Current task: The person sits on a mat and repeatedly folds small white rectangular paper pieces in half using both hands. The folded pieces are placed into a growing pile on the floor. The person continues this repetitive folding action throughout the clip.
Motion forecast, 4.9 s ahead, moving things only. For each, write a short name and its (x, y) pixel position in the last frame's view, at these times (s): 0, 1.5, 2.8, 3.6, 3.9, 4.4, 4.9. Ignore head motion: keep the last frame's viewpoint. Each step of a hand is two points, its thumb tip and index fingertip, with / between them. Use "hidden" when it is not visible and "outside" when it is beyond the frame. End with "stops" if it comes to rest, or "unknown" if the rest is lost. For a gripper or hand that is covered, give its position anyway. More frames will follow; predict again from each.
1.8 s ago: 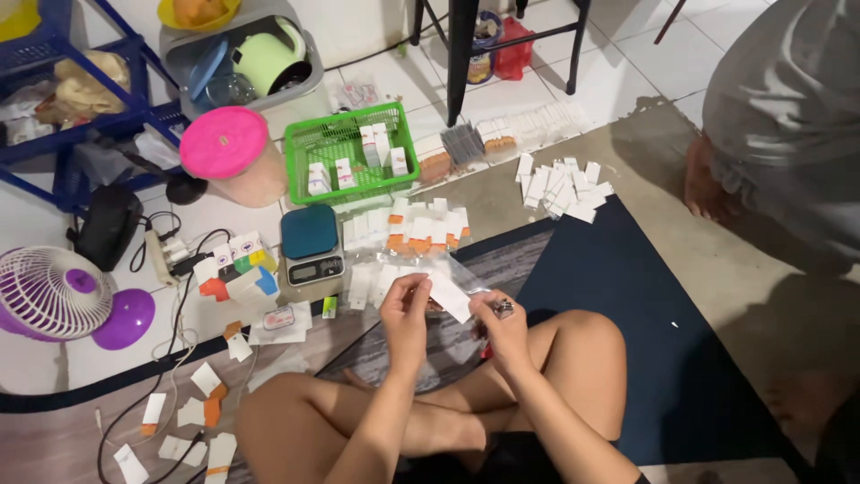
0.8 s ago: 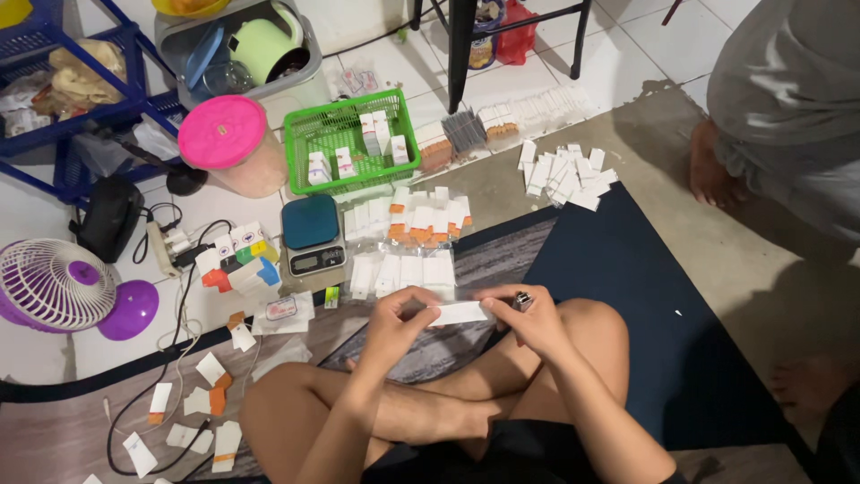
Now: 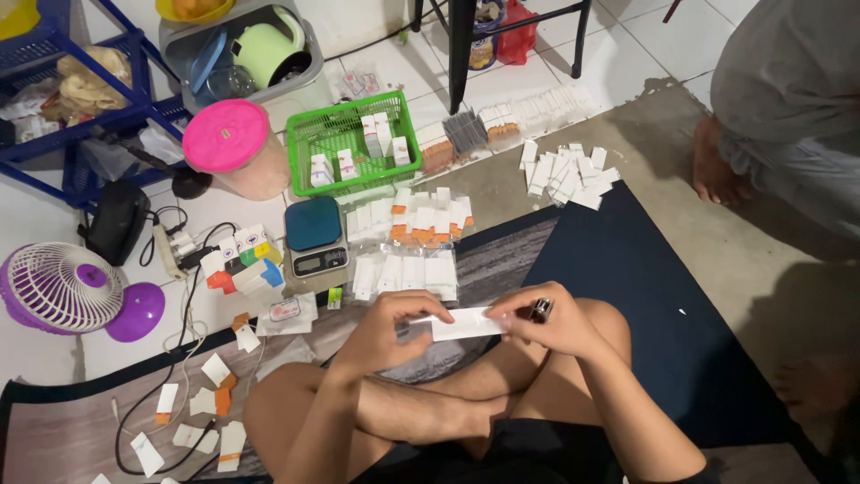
small metal stapler with pink tips: (540, 311) (503, 325) (518, 300) (507, 299) (521, 302) stops
white card in clear sleeve: (465, 324) (460, 294) (473, 331) (462, 321) (461, 317) (469, 325) (476, 324)
left hand: (433, 330)/(446, 331) (437, 288)/(433, 286) (464, 306)/(463, 300) (466, 306)/(463, 306) (459, 300)/(459, 305) (492, 315)/(485, 316) (498, 316)/(494, 322)
right hand: (506, 316)/(495, 312) (474, 308)/(472, 303) (480, 301)/(482, 295) (467, 296)/(480, 285) (486, 283)/(489, 271) (546, 265)/(536, 289) (550, 263)/(531, 294)

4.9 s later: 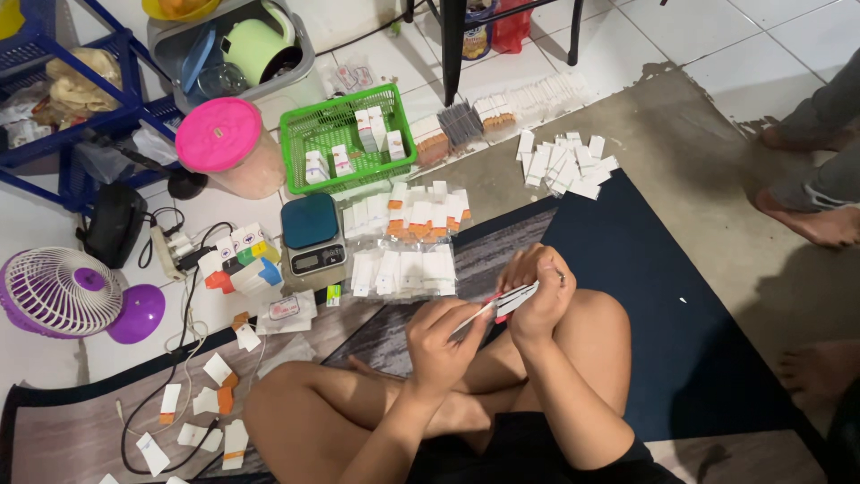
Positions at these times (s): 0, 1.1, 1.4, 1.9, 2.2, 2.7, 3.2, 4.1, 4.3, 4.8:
small metal stapler with pink tips: (516, 297) (532, 318) (523, 319) (526, 322) (526, 321) (527, 320) (525, 319) (505, 298) (499, 303) (498, 301)
white card in clear sleeve: (470, 317) (540, 172) stops
white card in clear sleeve: hidden hidden hidden hidden hidden (419, 276) (426, 265) (450, 288) (444, 293) (445, 303)
left hand: (493, 309)/(489, 314) (513, 182)/(492, 172) (447, 272)/(430, 271) (441, 291)/(423, 279) (437, 291)/(426, 279) (436, 289)/(430, 283) (429, 274)/(427, 270) (428, 286)/(429, 280) (419, 294)/(417, 286) (414, 306)/(416, 305)
right hand: (545, 254)/(526, 285) (539, 282)/(534, 302) (529, 283)/(524, 305) (531, 285)/(526, 308) (533, 283)/(528, 305) (533, 283)/(528, 304) (525, 283)/(523, 304) (479, 288)/(482, 288) (472, 293)/(474, 292) (469, 296)/(470, 292)

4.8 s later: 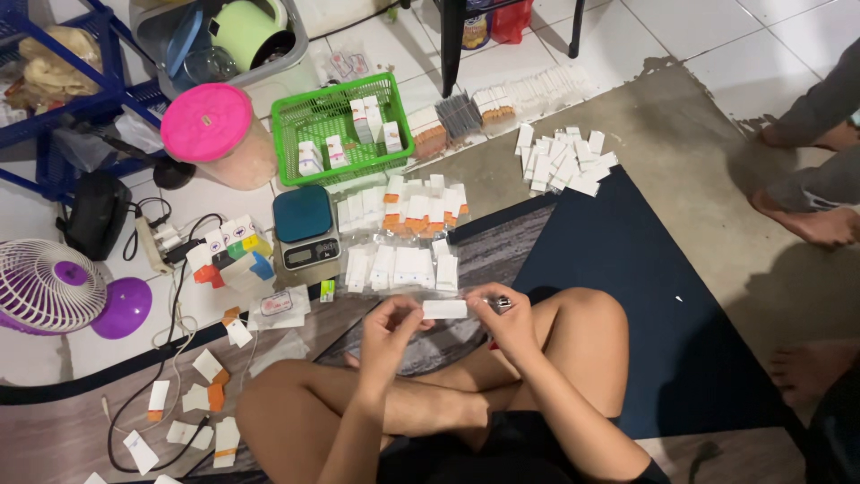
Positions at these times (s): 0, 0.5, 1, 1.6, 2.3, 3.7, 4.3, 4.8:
small metal stapler with pink tips: (500, 308) (497, 312) (512, 321) (525, 319) (506, 310) (524, 301) (510, 295) (503, 296)
white card in clear sleeve: (445, 309) (445, 321) (457, 328) (459, 333) (451, 295) (458, 306) (469, 330) (462, 324)
left hand: (414, 312)/(415, 311) (430, 326)/(423, 320) (436, 327)/(436, 321) (434, 344)/(440, 342) (457, 302)/(454, 319) (446, 289)/(441, 286) (463, 300)/(461, 290) (451, 299)/(450, 294)
right hand: (470, 302)/(471, 298) (466, 313)/(469, 310) (485, 320)/(478, 312) (492, 332)/(482, 330) (475, 308)/(472, 284) (491, 297)/(486, 272) (473, 296)/(475, 288) (464, 297)/(475, 288)

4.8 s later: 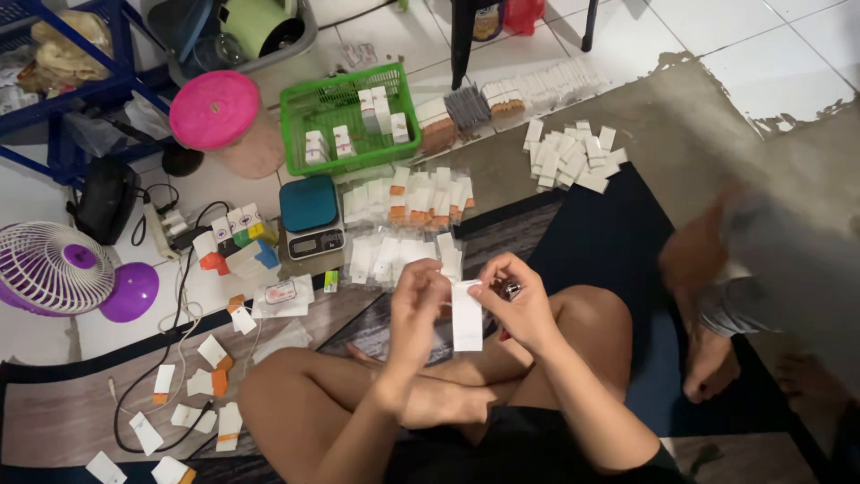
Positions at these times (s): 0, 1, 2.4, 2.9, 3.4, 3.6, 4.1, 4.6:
small metal stapler with pink tips: (508, 290) (526, 286) (527, 318) (517, 321) (517, 323) (518, 324) (505, 330) (493, 299)
white card in clear sleeve: (466, 317) (470, 304) (517, 210) (557, 176) (557, 176) (557, 176) hidden hidden
white card in clear sleeve: hidden hidden hidden hidden hidden (419, 263) (416, 262) (447, 272)
left hand: (455, 292)/(454, 288) (486, 300)/(478, 304) (527, 232)/(505, 213) (456, 280)/(435, 266) (432, 285)/(427, 278) (430, 285)/(423, 282) (433, 268)/(426, 268) (432, 267)/(426, 253)
right hand: (469, 291)/(480, 282) (552, 247)/(555, 246) (537, 283)/(531, 288) (525, 285)/(516, 292) (524, 284)/(515, 290) (525, 285)/(516, 292) (496, 294)/(496, 302) (470, 283)/(469, 279)

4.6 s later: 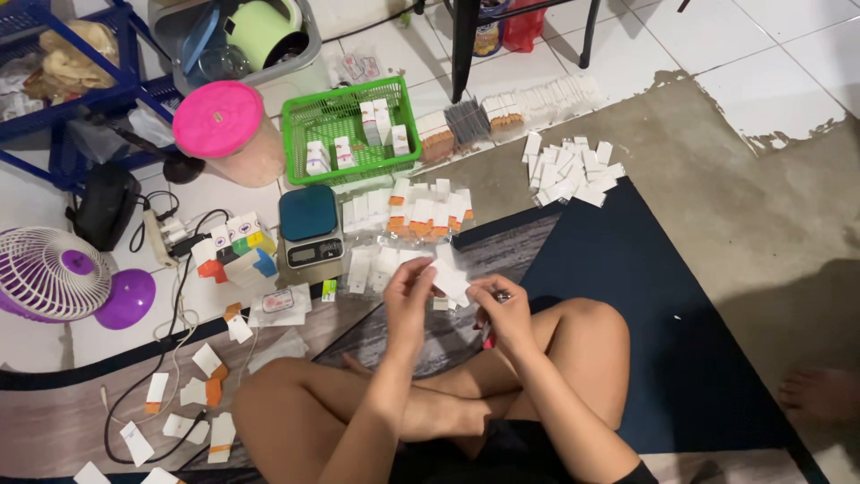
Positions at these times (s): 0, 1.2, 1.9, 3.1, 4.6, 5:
small metal stapler with pink tips: (496, 309) (500, 322) (511, 309) (533, 313) (495, 328) (491, 332)
white card in clear sleeve: (450, 281) (463, 284) (458, 297) (471, 322) (454, 283) (453, 283)
left hand: (436, 276)/(430, 262) (428, 289)/(431, 286) (445, 289)/(443, 285) (444, 321)/(451, 322) (464, 284)/(469, 282) (425, 274)/(426, 272)
right hand: (473, 292)/(472, 288) (486, 281)/(485, 278) (482, 289)/(480, 286) (502, 314)/(490, 313) (468, 304)/(466, 312) (466, 305)/(463, 305)

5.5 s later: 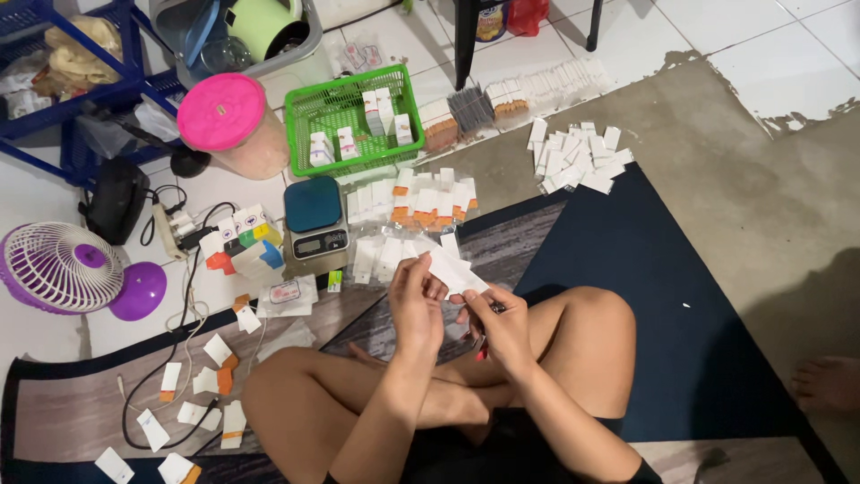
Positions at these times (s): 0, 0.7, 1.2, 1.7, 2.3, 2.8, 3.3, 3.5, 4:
small metal stapler with pink tips: (489, 320) (547, 295) (517, 283) (526, 290) (546, 259) (539, 257) (540, 260) (544, 258) (567, 267)
white card in clear sleeve: (457, 273) (466, 295) (474, 310) (484, 330) (491, 287) (483, 278) (484, 281) (487, 279) (483, 287)
left hand: (425, 259)/(424, 273) (451, 277)/(446, 282) (474, 293)/(471, 289) (478, 295)/(476, 301) (488, 260)/(481, 237) (489, 265)/(482, 258) (486, 260)/(481, 263) (490, 262)/(484, 261) (519, 273)/(514, 276)
right hand: (471, 293)/(467, 291) (524, 290)/(516, 284) (477, 288)/(481, 279) (484, 291)/(490, 294) (495, 261)/(505, 246) (493, 254)/(503, 237) (495, 257)/(499, 235) (505, 252)/(506, 253) (614, 228)/(575, 255)

